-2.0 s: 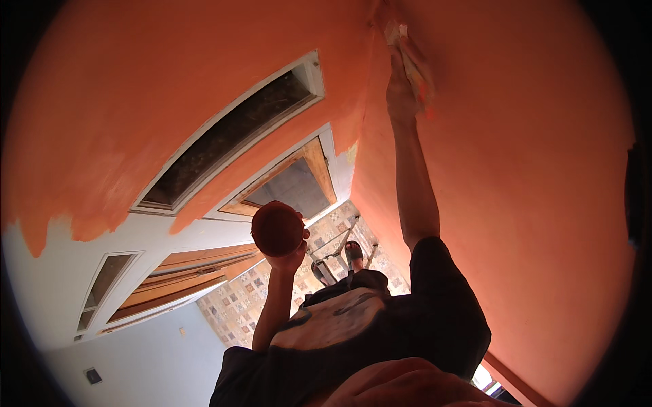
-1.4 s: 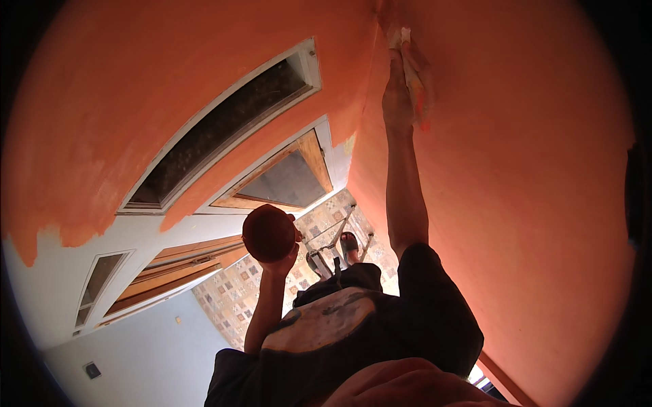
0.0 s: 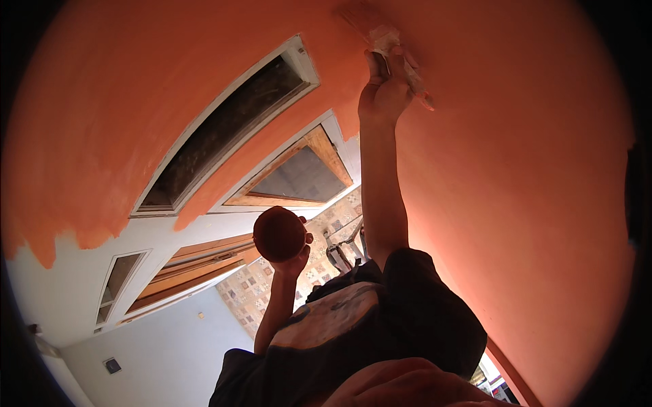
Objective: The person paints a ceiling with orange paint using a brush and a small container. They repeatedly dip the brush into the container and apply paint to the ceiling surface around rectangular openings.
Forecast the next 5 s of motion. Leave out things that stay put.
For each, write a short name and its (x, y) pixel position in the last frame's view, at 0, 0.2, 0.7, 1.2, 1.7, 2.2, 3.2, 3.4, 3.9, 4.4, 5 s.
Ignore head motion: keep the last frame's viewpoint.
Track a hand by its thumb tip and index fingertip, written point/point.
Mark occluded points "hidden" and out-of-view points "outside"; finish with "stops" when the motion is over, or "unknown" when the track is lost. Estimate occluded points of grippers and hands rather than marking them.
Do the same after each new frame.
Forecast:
wide paintbrush with paint-stained handle: (390, 49) (382, 53) (382, 62) (381, 75) (381, 62) (406, 37) outside outside outside (391, 60) (384, 38)
small cylindrical paint container: (280, 235) (280, 237) (276, 241) (276, 242) (277, 241) (272, 239) (264, 239) (265, 236) (267, 236) (266, 239) (279, 233)
left hand: (258, 235)/(284, 211) (261, 236)/(285, 214) (256, 240)/(283, 219) (258, 242)/(282, 220) (260, 243)/(284, 219) (258, 240)/(280, 219) (242, 243)/(265, 219) (245, 239)/(268, 218) (247, 238)/(272, 218) (253, 242)/(273, 226) (262, 233)/(285, 215)
right hand: (398, 53)/(400, 51) (385, 49)/(391, 48) (385, 57)/(390, 59) (384, 70)/(389, 71) (386, 66)/(388, 67) (405, 31)/(410, 36) outside outside outside (386, 48)/(393, 54) (377, 17)/(387, 24)

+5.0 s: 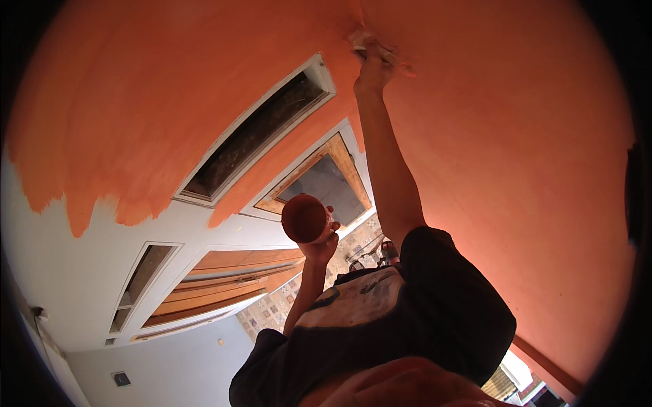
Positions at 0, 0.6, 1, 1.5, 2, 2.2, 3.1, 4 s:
wide paintbrush with paint-stained handle: (379, 51) outside (386, 72) (382, 13) (380, 85) (372, 49) (382, 71) (378, 102)
right hand: (372, 36)/(380, 41) outside (384, 65)/(384, 70) (371, 8)/(378, 11) (380, 78)/(379, 83) (367, 43)/(371, 47) (380, 68)/(381, 71) (376, 102)/(382, 102)

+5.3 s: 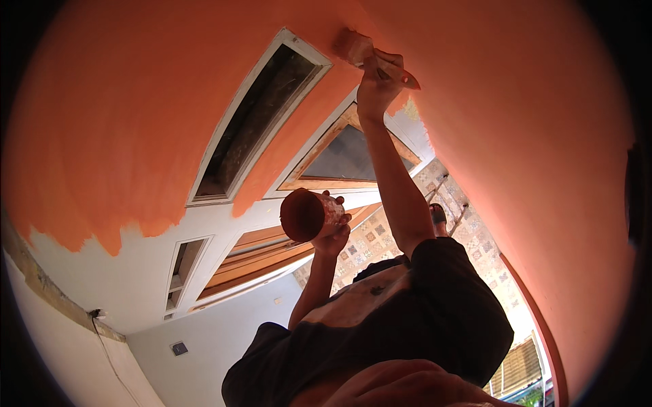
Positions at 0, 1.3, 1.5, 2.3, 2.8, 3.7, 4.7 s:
wide paintbrush with paint-stained handle: (374, 58) (397, 143) (368, 162) (298, 207) (253, 244) (267, 250) (259, 269)
small cylindrical paint container: (311, 216) (328, 191) (325, 189) (296, 205) (297, 211) (303, 225) (301, 223)
left hand: (305, 212)/(326, 192) (304, 194)/(332, 180) (298, 194)/(328, 179) (276, 211)/(292, 195) (274, 218)/(290, 201) (274, 229)/(286, 201) (274, 229)/(290, 210)
right hand: (369, 56)/(375, 56) (416, 144)/(413, 137) (386, 160)/(382, 147) (303, 211)/(302, 197) (254, 244)/(245, 238) (272, 262)/(268, 254) (264, 273)/(249, 269)

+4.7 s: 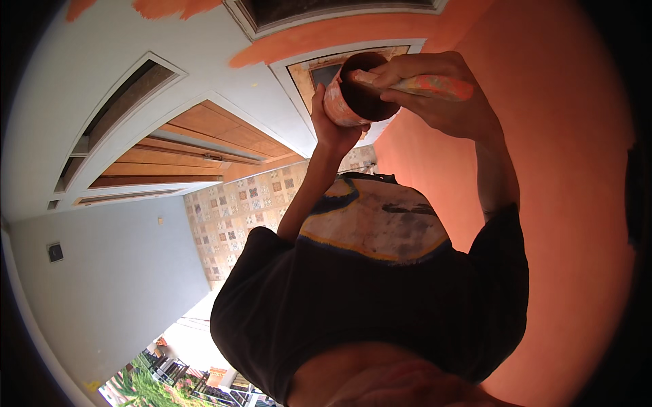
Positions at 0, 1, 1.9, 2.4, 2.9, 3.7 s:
wide paintbrush with paint-stained handle: (392, 82) (393, 88) (374, 89) (404, 80) (416, 88) (455, 61)
small cylindrical paint container: (359, 92) (356, 95) (350, 104) (360, 92) (375, 80) (385, 63)
left hand: (318, 82)/(353, 73) (310, 84)/(344, 66) (306, 93)/(340, 73) (308, 85)/(346, 65) (324, 78)/(356, 64) (333, 59)/(367, 52)
right hand: (383, 93)/(369, 77) (375, 94)/(381, 84) (359, 107)/(363, 94) (383, 88)/(388, 79) (409, 90)/(411, 76) (442, 53)/(448, 48)

